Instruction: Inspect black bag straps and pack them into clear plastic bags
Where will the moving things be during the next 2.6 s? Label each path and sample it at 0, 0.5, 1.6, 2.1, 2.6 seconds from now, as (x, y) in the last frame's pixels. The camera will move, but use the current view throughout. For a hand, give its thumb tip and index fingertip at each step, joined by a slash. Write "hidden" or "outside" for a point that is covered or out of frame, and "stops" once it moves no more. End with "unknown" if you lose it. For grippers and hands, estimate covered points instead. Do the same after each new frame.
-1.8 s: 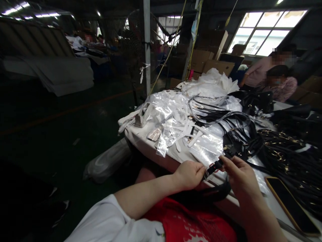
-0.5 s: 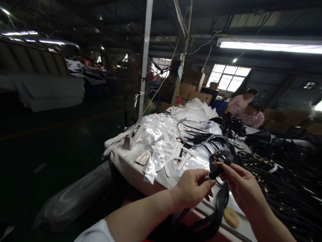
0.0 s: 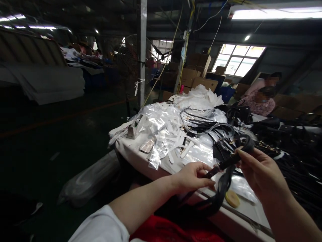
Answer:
black bag strap with metal clasps: (226, 163) (230, 161) (243, 158) (267, 144) (224, 158)
narrow clear plastic bag: (210, 174) (212, 172) (211, 189) (214, 173) (220, 167)
left hand: (221, 187)/(216, 175) (226, 179)/(215, 160) (231, 168)/(231, 170) (260, 143)/(258, 147) (271, 117)/(263, 127)
right hand: (237, 151)/(236, 149) (239, 151)/(238, 149) (261, 134)/(247, 135) (307, 107)/(267, 110) (292, 100)/(254, 116)

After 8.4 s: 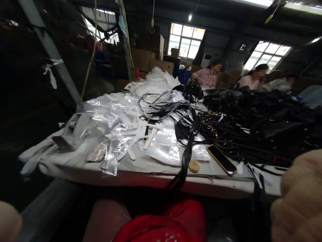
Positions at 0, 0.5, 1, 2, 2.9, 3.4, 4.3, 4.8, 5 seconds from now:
narrow clear plastic bag: hidden hidden hidden hidden (147, 155) (156, 177) (143, 195) (144, 189) (144, 193)

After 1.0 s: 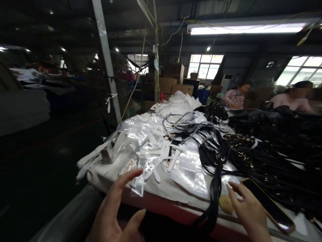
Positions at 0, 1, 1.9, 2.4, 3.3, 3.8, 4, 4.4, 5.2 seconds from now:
narrow clear plastic bag: hidden hidden (175, 180) (187, 210) (172, 228) (173, 220) (173, 226) (178, 222) (182, 222)
left hand: (135, 213)/(129, 184) (160, 233)/(164, 207) (159, 186)/(164, 179) unknown
right hand: (230, 188)/(231, 185) (181, 166)/(180, 161) (188, 180)/(186, 184) (189, 204)/(179, 192) (186, 228)/(182, 216) (187, 221)/(184, 222) (183, 226)/(181, 231) (183, 222)/(185, 232) (183, 217)/(190, 230)

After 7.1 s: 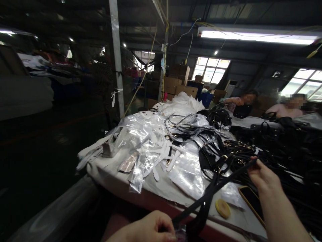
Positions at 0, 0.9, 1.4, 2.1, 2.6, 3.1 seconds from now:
narrow clear plastic bag: (180, 233) (193, 233) (170, 203) (168, 216) (177, 215) outside
black bag strap with metal clasps: (221, 185) (203, 199) (213, 193) (206, 189) (207, 189) (202, 206)
left hand: (181, 239)/outside (191, 235)/outside (174, 213)/(172, 216) (169, 201)/(171, 212) (173, 211)/(178, 215) outside/(187, 241)
right hand: (257, 159)/(258, 158) (217, 176)/(209, 177) (217, 187)/(208, 189) (190, 203)/(187, 198) (187, 204)/(189, 211) (185, 227)/(194, 239)

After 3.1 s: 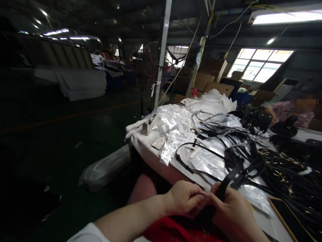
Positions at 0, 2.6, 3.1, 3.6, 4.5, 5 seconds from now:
narrow clear plastic bag: (202, 202) hidden hidden hidden (187, 212) (196, 204)
black bag strap with metal clasps: (226, 182) hidden (221, 181) (199, 177) (218, 195) (214, 181)

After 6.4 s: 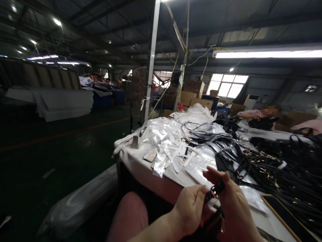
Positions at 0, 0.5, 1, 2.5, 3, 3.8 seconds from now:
narrow clear plastic bag: (208, 203) (202, 206) (196, 222) (218, 165) (206, 178) (193, 174)
black bag strap with metal clasps: (216, 190) (217, 195) (217, 206) (234, 150) (234, 135) (228, 123)
left hand: (207, 187)/(210, 207) (208, 203)/(211, 215) (204, 203)/(208, 224) (218, 148)/(221, 162) (228, 130)/(226, 149) (231, 97)/(229, 119)
right hand: (224, 173)/(208, 170) (227, 176)/(219, 177) (235, 183)/(221, 184) (245, 131)/(225, 134) (246, 105)/(222, 116) (248, 86)/(228, 100)

